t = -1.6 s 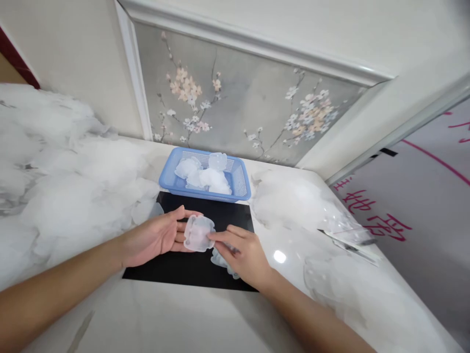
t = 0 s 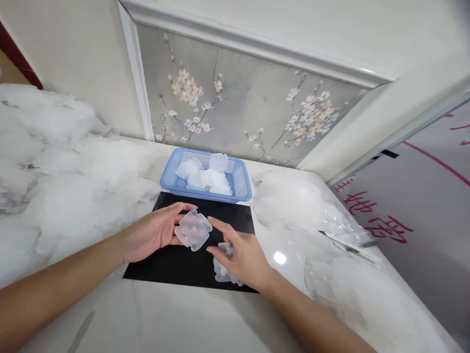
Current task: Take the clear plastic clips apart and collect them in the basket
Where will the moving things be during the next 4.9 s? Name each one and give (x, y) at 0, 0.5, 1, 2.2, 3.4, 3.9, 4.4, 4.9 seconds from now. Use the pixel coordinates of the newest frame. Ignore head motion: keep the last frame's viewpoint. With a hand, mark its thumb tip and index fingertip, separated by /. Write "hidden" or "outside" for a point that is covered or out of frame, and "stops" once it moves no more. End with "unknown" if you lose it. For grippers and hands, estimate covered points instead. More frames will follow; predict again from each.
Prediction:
bunch of clear plastic clips: (226, 266) (227, 262) (220, 177) (209, 179) stops
clear plastic clip: (193, 230) (194, 233) (182, 240) hidden hidden hidden hidden hidden
pile of clear plastic clips: hidden hidden hidden (91, 222) (65, 224) (180, 244) (191, 245) (178, 243)
left hand: (187, 202)/(196, 210) (187, 204)/(197, 215) (189, 216)/(192, 221) (84, 231)/(92, 197) (3, 240)/(36, 227) (155, 236)/(154, 221) (214, 261)/(224, 227) (204, 247)/(197, 236)
right hand: (211, 247)/(207, 221) (214, 242)/(216, 218) (216, 154)/(217, 162) (193, 213)/(188, 200) (89, 235)/(60, 224) (196, 283)/(185, 223) (217, 251)/(226, 241) (246, 223)/(246, 222)

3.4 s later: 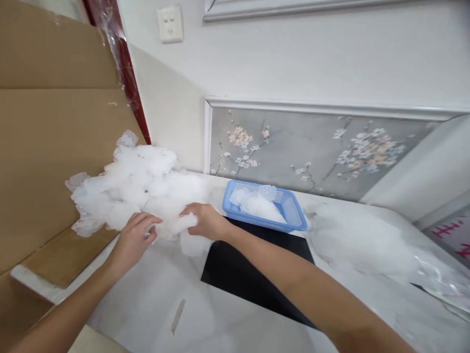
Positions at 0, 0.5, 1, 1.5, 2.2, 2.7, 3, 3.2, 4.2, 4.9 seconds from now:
pile of clear plastic clips: (175, 222) (248, 252) (257, 255) (244, 251) (243, 260) stops
clear plastic clip: hidden hidden hidden (301, 249) (304, 243) (303, 244) (307, 252) (312, 249) (328, 273) hidden
clear plastic clip: hidden hidden hidden (284, 253) (268, 236) (271, 237) (273, 235) (273, 235) (280, 240) (292, 243)
left hand: (153, 224)/(162, 221) (228, 241)/(225, 230) (281, 272)/(288, 245) (269, 259)/(260, 249) (279, 240)/(281, 229) (283, 240)/(279, 225) (282, 238)/(279, 222) (282, 234)/(279, 222) (273, 212)/(281, 222) (269, 211)/(275, 220)
right hand: (189, 231)/(177, 220) (265, 290)/(251, 234) (281, 267)/(290, 259) (312, 243)/(310, 243) (322, 245)/(320, 234) (317, 250)/(313, 240) (314, 247)/(321, 260) (320, 245)/(317, 247) (309, 255)/(306, 249) (306, 235)/(303, 235)

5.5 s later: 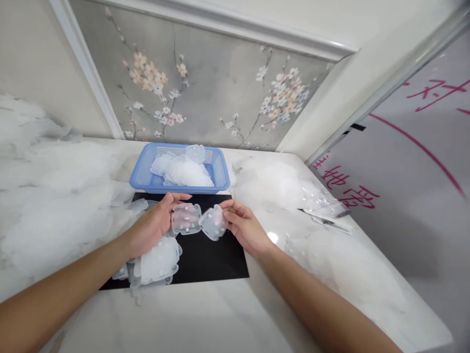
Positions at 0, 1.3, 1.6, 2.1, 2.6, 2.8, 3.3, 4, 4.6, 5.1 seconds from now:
clear plastic clip: (186, 219) (217, 219) hidden hidden hidden hidden hidden hidden hidden hidden
bunch of clear plastic clips: hidden (230, 230) (226, 240) (218, 236) (222, 236) (225, 236) (225, 235) (227, 247) (229, 244) (225, 246)
clear plastic clip: hidden (179, 241) (184, 230) (188, 233) (190, 231) (191, 231) (193, 232) (195, 227) (197, 226) hidden
left hand: (176, 192)/(191, 198) (180, 230)/(184, 225) (183, 216)/(185, 207) (184, 216)/(188, 206) (185, 218)/(189, 205) (183, 219)/(186, 204) (182, 220)/(186, 206) (185, 221)/(186, 205) (181, 230)/(191, 207) (164, 260)/(173, 258)
right hand: (223, 210)/(222, 209) (224, 203)/(220, 215) (209, 226)/(222, 226) (205, 238)/(196, 224) (210, 232)/(204, 240) (212, 229)/(208, 238) (212, 228)/(210, 238) (212, 219)/(210, 218) (211, 221)/(213, 216) (266, 191)/(279, 185)

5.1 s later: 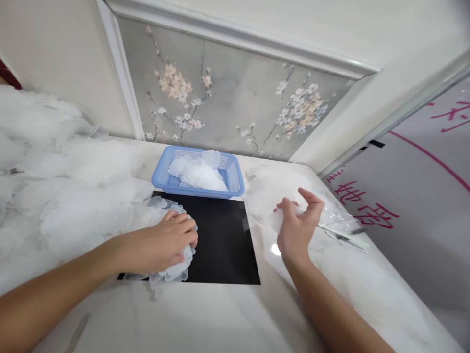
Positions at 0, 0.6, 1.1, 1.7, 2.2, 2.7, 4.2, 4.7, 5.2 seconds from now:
bunch of clear plastic clips: (241, 248) (235, 249) (235, 246) (236, 240) (246, 245) (246, 245) (229, 237) (247, 245) (251, 241)
clear plastic clip: hidden hidden (205, 226) (210, 225) (220, 218) (220, 219) hidden hidden hidden
clear plastic clip: hidden hidden hidden hidden hidden (195, 249) (205, 230) (223, 216) (227, 214)
left hand: (181, 255)/(190, 254) (181, 254)/(186, 256) (205, 207)/(205, 210) (198, 199)/(209, 206) (183, 250)/(191, 251) (201, 234)/(191, 236) (195, 238)/(207, 203) (184, 235)/(206, 200) (195, 203)/(205, 196)
right hand: (284, 198)/(298, 194) (218, 238)/(214, 240) (219, 238)/(217, 215) (222, 238)/(217, 229) (233, 214)/(228, 216) (234, 214)/(229, 216) (224, 236)/(216, 204) (234, 214)/(231, 216) (238, 213)/(236, 215)

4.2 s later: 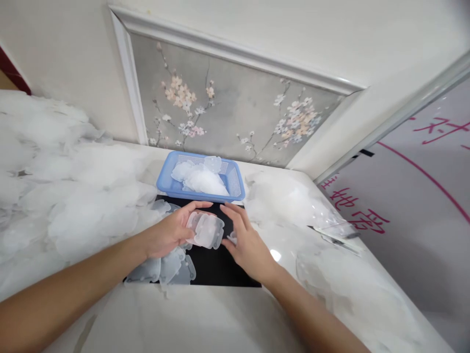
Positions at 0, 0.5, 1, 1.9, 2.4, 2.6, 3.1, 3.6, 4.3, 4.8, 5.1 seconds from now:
bunch of clear plastic clips: (233, 238) (250, 246) (254, 243) (250, 250) (235, 241) (232, 244) (251, 252) (253, 250) (240, 241) (249, 255) (250, 252)
clear plastic clip: (209, 231) (227, 219) (231, 216) (229, 222) hidden hidden hidden hidden hidden hidden hidden
clear plastic clip: (198, 227) (200, 225) (202, 223) (202, 225) (206, 227) (207, 230) (222, 223) (226, 221) hidden hidden hidden
clear plastic clip: hidden hidden hidden hidden hidden hidden hidden (203, 239) (210, 226) (220, 226) (222, 225)
left hand: (201, 239)/(211, 206) (190, 236)/(210, 203) (201, 205)/(209, 199) (198, 202)/(209, 199) (194, 193)/(213, 199) (196, 195)/(216, 201) (186, 263)/(187, 262) (210, 230)/(197, 233) (202, 202)/(210, 212) (192, 234)/(200, 235) (193, 234)/(188, 241)
right hand: (227, 238)/(220, 206) (238, 216)/(234, 219) (241, 215)/(239, 217) (242, 231)/(240, 225) (222, 241)/(221, 227) (221, 242)/(215, 231) (235, 221)/(231, 220) (238, 219)/(234, 218) (230, 235)/(222, 221) (235, 220)/(227, 220) (237, 219)/(229, 216)

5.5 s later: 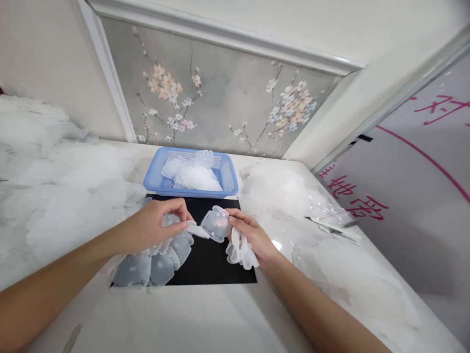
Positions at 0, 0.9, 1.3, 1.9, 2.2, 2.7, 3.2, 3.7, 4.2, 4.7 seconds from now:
bunch of clear plastic clips: (242, 249) (222, 251) (241, 251) (240, 245) (239, 250) (231, 246) (244, 255) (242, 248) (231, 247) (240, 252)
clear plastic clip: (196, 230) (200, 223) (212, 223) (223, 234) hidden hidden hidden hidden hidden hidden
clear plastic clip: hidden hidden hidden (181, 252) (197, 223) (201, 227) (212, 227) (219, 224) hidden hidden
clear plastic clip: hidden hidden hidden hidden hidden hidden (183, 234) (193, 228) (197, 227) (215, 224)
left hand: (194, 223)/(182, 227) (194, 204)/(203, 208) (185, 240)/(194, 244) (193, 240)/(189, 248) (192, 208)/(185, 214) (196, 214)/(199, 212) (184, 232)/(194, 228) (193, 221)/(187, 225) (190, 197)/(198, 211) (190, 229)/(199, 224)
right hand: (229, 215)/(223, 213) (214, 241)/(211, 243) (226, 217)/(228, 218) (227, 215)/(223, 218) (226, 226)/(245, 236) (223, 238)/(214, 228) (224, 222)/(222, 218) (230, 215)/(227, 213) (222, 236)/(218, 231) (226, 219)/(233, 224)

